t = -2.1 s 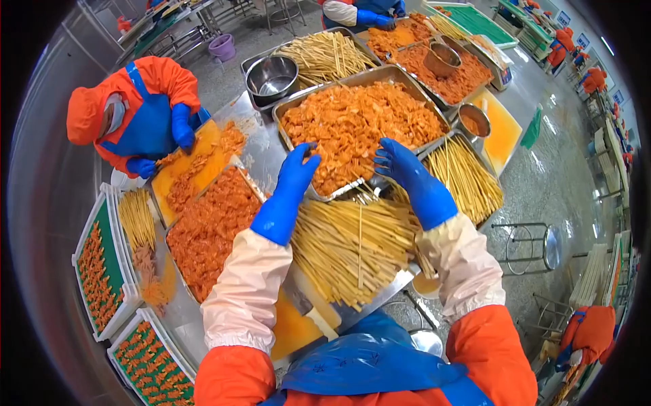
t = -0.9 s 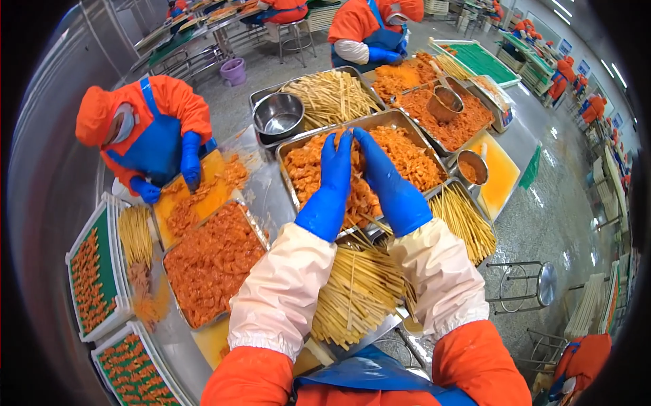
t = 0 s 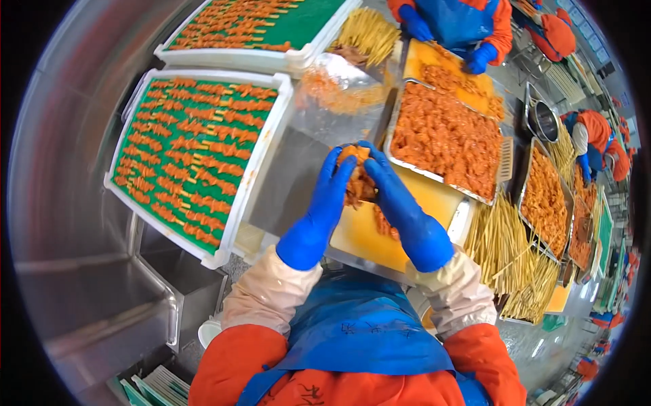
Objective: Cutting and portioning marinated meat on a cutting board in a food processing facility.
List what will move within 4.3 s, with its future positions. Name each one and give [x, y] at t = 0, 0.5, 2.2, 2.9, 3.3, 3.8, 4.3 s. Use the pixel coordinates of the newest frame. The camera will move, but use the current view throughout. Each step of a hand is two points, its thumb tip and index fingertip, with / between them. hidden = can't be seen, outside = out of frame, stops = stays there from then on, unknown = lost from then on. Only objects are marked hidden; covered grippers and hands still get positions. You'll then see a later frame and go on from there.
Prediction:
kitchen knife with cream handle: [460, 223] [460, 223] [442, 248] [449, 249] [450, 252] [432, 236] [431, 252]
clump of pale orange marinated meat: [356, 177] [320, 179] [334, 179] stops
handful of red marinated meat: hidden hidden [443, 144] [427, 241] [420, 242] [420, 245] [419, 240]
left hand: [357, 160]/[356, 148] [330, 193]/[316, 164] [443, 175]/[451, 155] [418, 259]/[439, 238] [422, 246]/[430, 230] [424, 245]/[429, 231] [419, 240]/[423, 229]
right hand: [376, 165]/[368, 149] [378, 172]/[369, 168] [431, 289]/[436, 281] [440, 290]/[441, 281] [441, 293]/[446, 286] [427, 281]/[434, 281] [427, 288]/[434, 288]

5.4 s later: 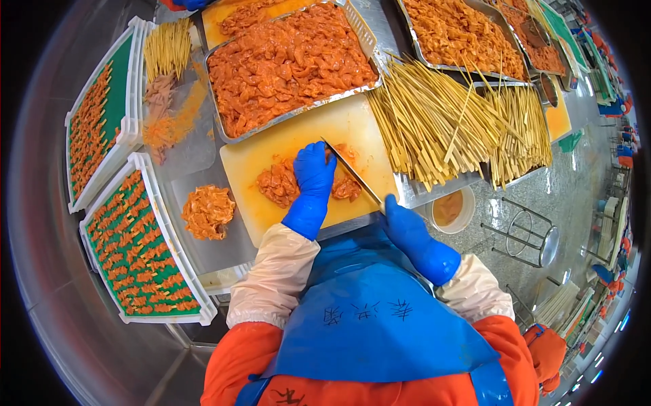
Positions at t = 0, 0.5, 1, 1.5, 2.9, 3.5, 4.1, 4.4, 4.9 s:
kitchen knife with cream handle: [356, 177] [362, 174] [371, 175] [344, 177] [336, 201] [364, 179] [367, 174] [339, 186] [358, 181]
handful of red marinated meat: [343, 178] [348, 187] [334, 176] [333, 179] [340, 163] [340, 163] [340, 163] [340, 163] [350, 160]
left hand: [339, 161]/[331, 151] [348, 195]/[348, 179] [339, 180]/[337, 170] [349, 191]/[339, 171] [290, 168]/[292, 155] [321, 196]/[318, 182] [338, 197]/[328, 169] [331, 190]/[322, 177] [329, 186]/[326, 178]
right hand: [384, 216]/[394, 208] [388, 212]/[397, 202] [389, 224]/[398, 213] [368, 214]/[378, 211] [374, 238]/[379, 222] [388, 226]/[395, 214] [389, 223]/[396, 214] [367, 229]/[377, 221] [381, 224]/[391, 214]

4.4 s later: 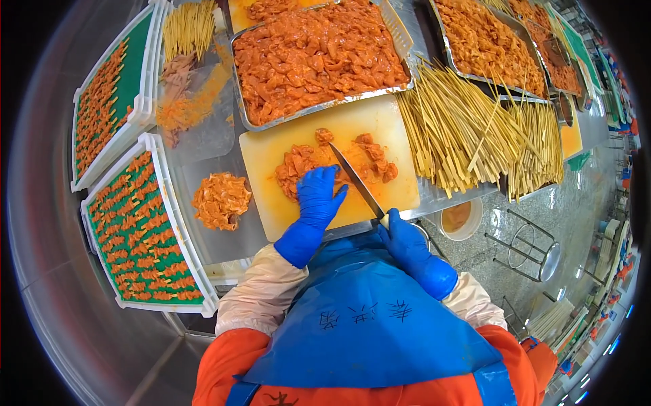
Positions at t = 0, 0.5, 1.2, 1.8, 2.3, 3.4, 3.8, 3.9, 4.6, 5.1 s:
kitchen knife with cream handle: [359, 184] [378, 181] [367, 188] [364, 178] [380, 180] [367, 188] [376, 172] [374, 171] [377, 171] [389, 166]
left hand: [350, 188]/[342, 173] [349, 183]/[346, 175] [361, 197]/[356, 182] [348, 176]/[343, 166] [336, 150]/[333, 152] [355, 183]/[350, 173] [304, 175]/[285, 161] [309, 174]/[292, 162] [302, 158]/[298, 146] [305, 181]/[302, 155]
right hand: [384, 230]/[394, 222] [398, 226]/[407, 217] [393, 233]/[401, 225] [392, 222]/[401, 216] [402, 229]/[407, 219] [392, 228]/[402, 218] [398, 223]/[404, 215] [397, 222]/[403, 214] [398, 222]/[401, 211] [408, 218]/[413, 205]

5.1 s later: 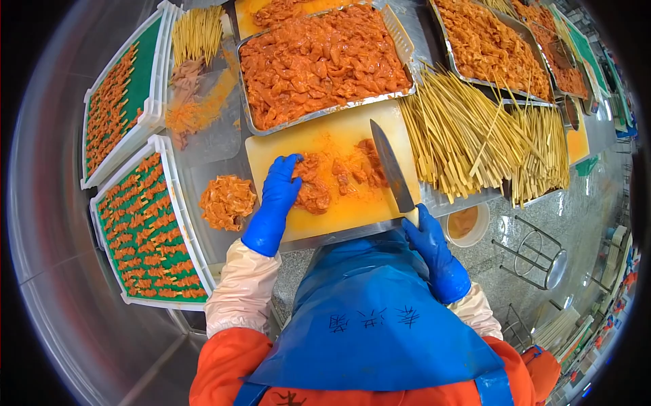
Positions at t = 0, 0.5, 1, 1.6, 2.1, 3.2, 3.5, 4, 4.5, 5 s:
kitchen knife with cream handle: [393, 171] [431, 158] [419, 155] [420, 151] [420, 151] [380, 182] [366, 168] [384, 191] [369, 178] [383, 187]
handful of red marinated meat: hidden hidden hidden hidden [354, 96] [365, 185] [367, 180] [367, 176] [370, 176] [367, 172]
left hand: [309, 184]/[307, 158] [370, 168]/[371, 147] [336, 200]/[336, 174] [360, 106]/[358, 84] [363, 110]/[369, 96] [382, 200]/[369, 167] [379, 194]/[369, 169] [373, 184]/[364, 161] [375, 200]/[364, 173] [366, 187]/[359, 173]
right hand: [411, 222]/[416, 209] [435, 213]/[437, 200] [429, 211]/[432, 200] [433, 204]/[435, 194] [431, 205]/[434, 195] [406, 227]/[414, 217] [395, 213]/[404, 208] [408, 230]/[416, 224] [391, 222]/[399, 218] [405, 229]/[415, 221]

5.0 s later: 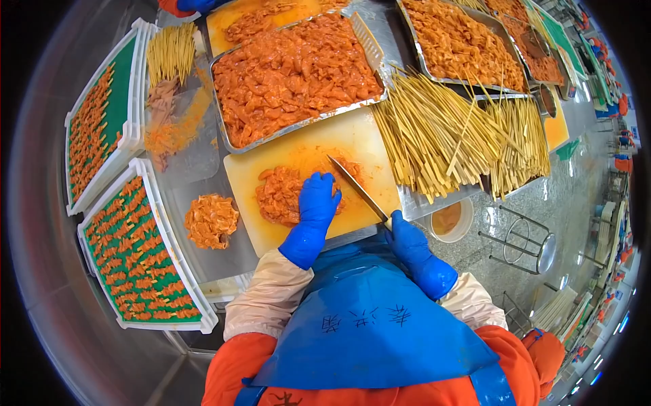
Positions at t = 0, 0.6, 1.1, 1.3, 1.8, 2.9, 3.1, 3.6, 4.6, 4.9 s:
kitchen knife with cream handle: [362, 193] [354, 188] [353, 195] [369, 177] [347, 197] [332, 176] [339, 183] [352, 189] [360, 189] [353, 192]
left hand: [345, 195]/[337, 182] [350, 201]/[333, 178] [330, 186]/[325, 178] [340, 192]/[341, 180] [338, 203]/[332, 188] [348, 195]/[339, 185] [339, 189]/[330, 179] [324, 197]/[320, 180] [338, 199]/[328, 190] [333, 204]/[323, 193]
right hand: [388, 232]/[397, 224] [383, 234]/[391, 221] [382, 230]/[390, 224] [389, 225]/[396, 217] [378, 236]/[385, 226] [364, 212]/[370, 209] [370, 218]/[377, 215] [382, 233]/[389, 221] [389, 226]/[397, 222] [385, 234]/[392, 222]

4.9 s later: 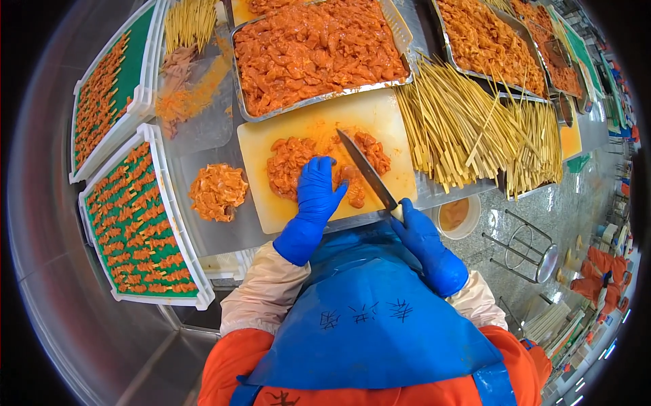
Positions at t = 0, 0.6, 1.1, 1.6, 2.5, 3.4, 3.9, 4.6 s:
kitchen knife with cream handle: [369, 174] [356, 174] [358, 169] [378, 160] [405, 149] [407, 148] [407, 146] [367, 144]
handful of red marinated meat: hidden hidden hidden hidden hidden [312, 64] [366, 155] [370, 161]
left hand: [347, 184]/[338, 172] [350, 173]/[342, 160] [354, 185]/[349, 176] [348, 173]/[347, 162] [366, 189]/[364, 163] [321, 75]/[314, 57] [377, 175]/[369, 138] [382, 173]/[374, 154]
right hand: [397, 220]/[406, 208] [384, 209]/[391, 204] [388, 212]/[398, 203] [401, 211]/[407, 202] [417, 201]/[420, 186] [422, 197]/[422, 186] [421, 198]/[422, 188] [395, 199]/[403, 190]

